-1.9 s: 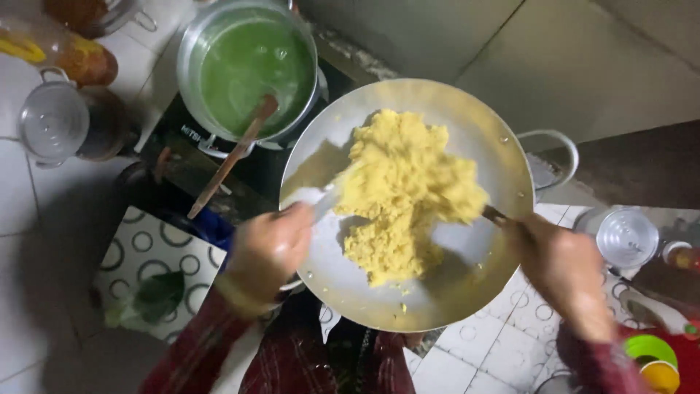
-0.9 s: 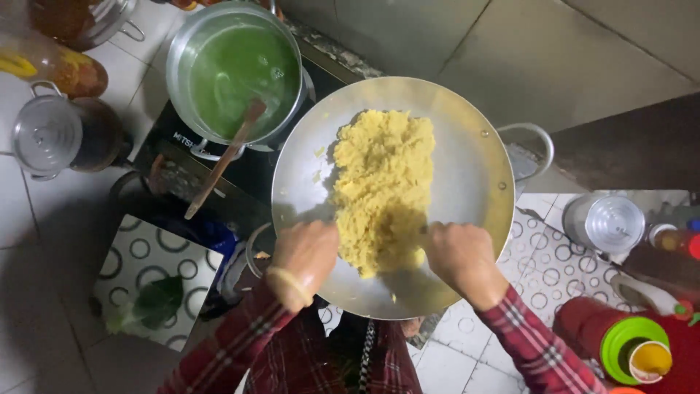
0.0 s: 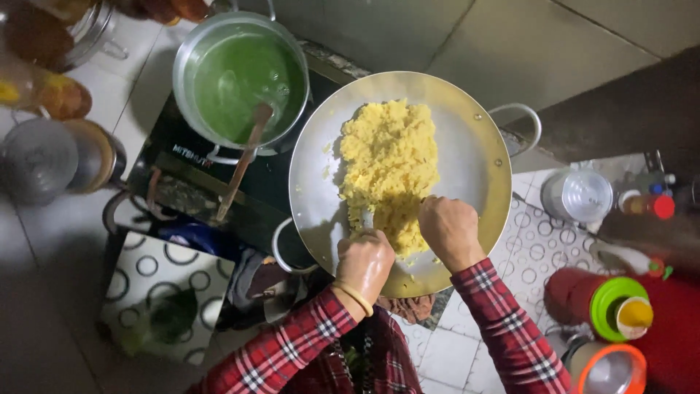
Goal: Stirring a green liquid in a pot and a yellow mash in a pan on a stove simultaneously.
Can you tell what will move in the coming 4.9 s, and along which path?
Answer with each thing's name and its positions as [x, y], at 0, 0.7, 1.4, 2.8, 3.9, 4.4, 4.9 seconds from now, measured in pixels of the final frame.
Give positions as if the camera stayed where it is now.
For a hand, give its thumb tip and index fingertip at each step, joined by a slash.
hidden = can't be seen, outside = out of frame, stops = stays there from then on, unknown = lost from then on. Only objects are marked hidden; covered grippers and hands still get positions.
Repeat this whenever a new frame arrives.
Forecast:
wooden spoon: [243, 161] [243, 161] [243, 161] [243, 161] [243, 161] [245, 148] [259, 137]
silver metal spoon: [367, 220] [355, 194] [348, 175] [362, 204] [362, 224] stops
dark-handled metal spoon: [421, 202] [430, 193] [452, 169] [434, 193] [447, 208] stops
yellow mash: [389, 173] [401, 176] [402, 183] [404, 179] [386, 186] stops
left hand: [367, 245]/[365, 240] [339, 219]/[342, 210] [324, 201]/[332, 205] [368, 217]/[367, 218] [291, 280]/[297, 272] [273, 274]/[266, 260] [208, 269]/[180, 265]
right hand: [432, 216]/[435, 222] [439, 205]/[445, 211] [458, 180]/[479, 191] [437, 198]/[450, 214] [338, 329]/[328, 314] [263, 193]/[245, 172] [273, 163]/[267, 162]

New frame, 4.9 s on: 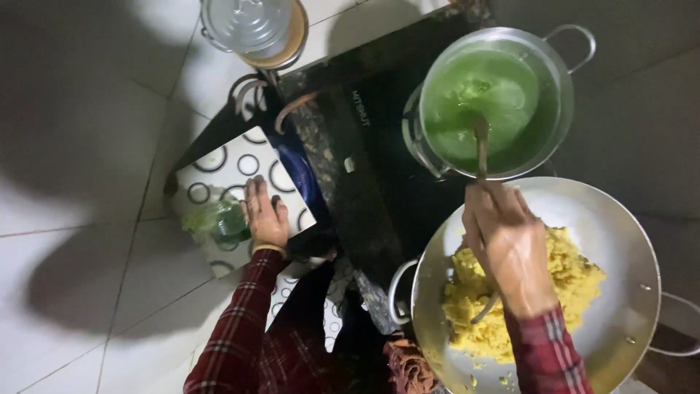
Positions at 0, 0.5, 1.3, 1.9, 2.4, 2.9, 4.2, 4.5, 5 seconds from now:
wooden spoon: [482, 170] [467, 188] [458, 179] [490, 190] [460, 176] [480, 174] [480, 189] [473, 183] [476, 191]
right hand: [466, 197]/[461, 192] [461, 224]/[458, 218] [473, 213]/[462, 208] [495, 220]/[481, 219] [473, 214]/[460, 210] [470, 207]/[464, 204] [479, 226]/[466, 230] [475, 221]/[462, 225] [468, 224]/[463, 231]

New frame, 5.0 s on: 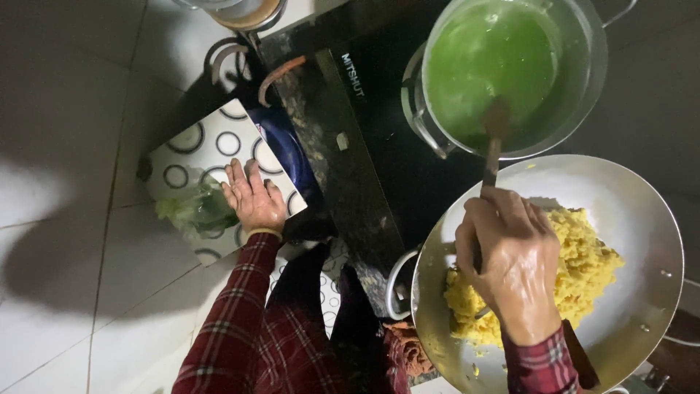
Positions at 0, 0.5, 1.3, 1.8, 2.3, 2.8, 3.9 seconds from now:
wooden spoon: [489, 175] [479, 185] [472, 177] [493, 164] [520, 171] [497, 179] [478, 177]
left hand: [269, 186]/[253, 162] [269, 186]/[253, 163] [269, 187]/[253, 162] [269, 187]/[253, 162] [269, 185]/[253, 161] [271, 183]/[253, 162] [298, 266]/[309, 253]
right hand: [478, 214]/[472, 222] [476, 226]/[464, 230] [467, 221]/[455, 222] [503, 210]/[480, 213] [525, 212]/[507, 208] [488, 230]/[479, 219] [457, 214]/[452, 220]

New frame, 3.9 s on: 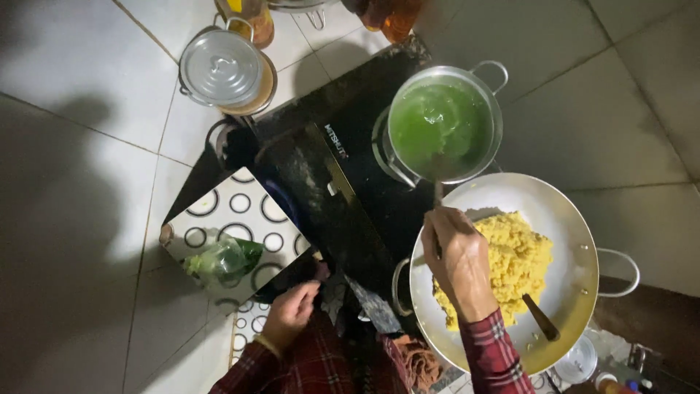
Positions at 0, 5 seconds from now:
wooden spoon: [439, 195] [425, 173]
left hand: [313, 298]/[320, 286] [412, 178]/[401, 189]

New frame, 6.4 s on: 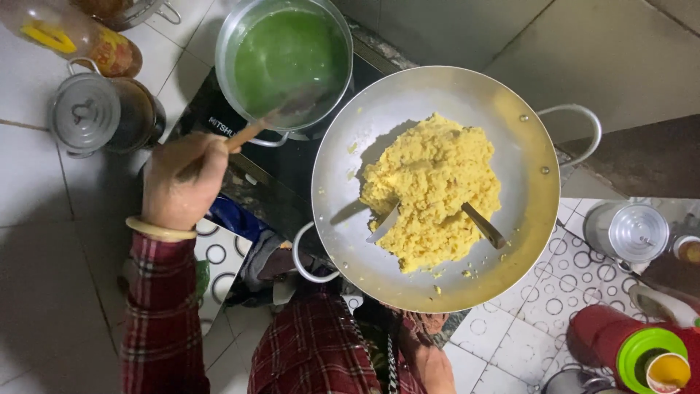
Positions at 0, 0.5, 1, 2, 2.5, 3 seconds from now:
wooden spoon: [245, 135] [247, 132] [244, 133] [256, 124] stops
left hand: [221, 140]/[228, 155] [217, 143]/[228, 160] [217, 141]/[223, 163] [226, 136]/[233, 160] [233, 135]/[251, 146] [231, 138]/[243, 158]

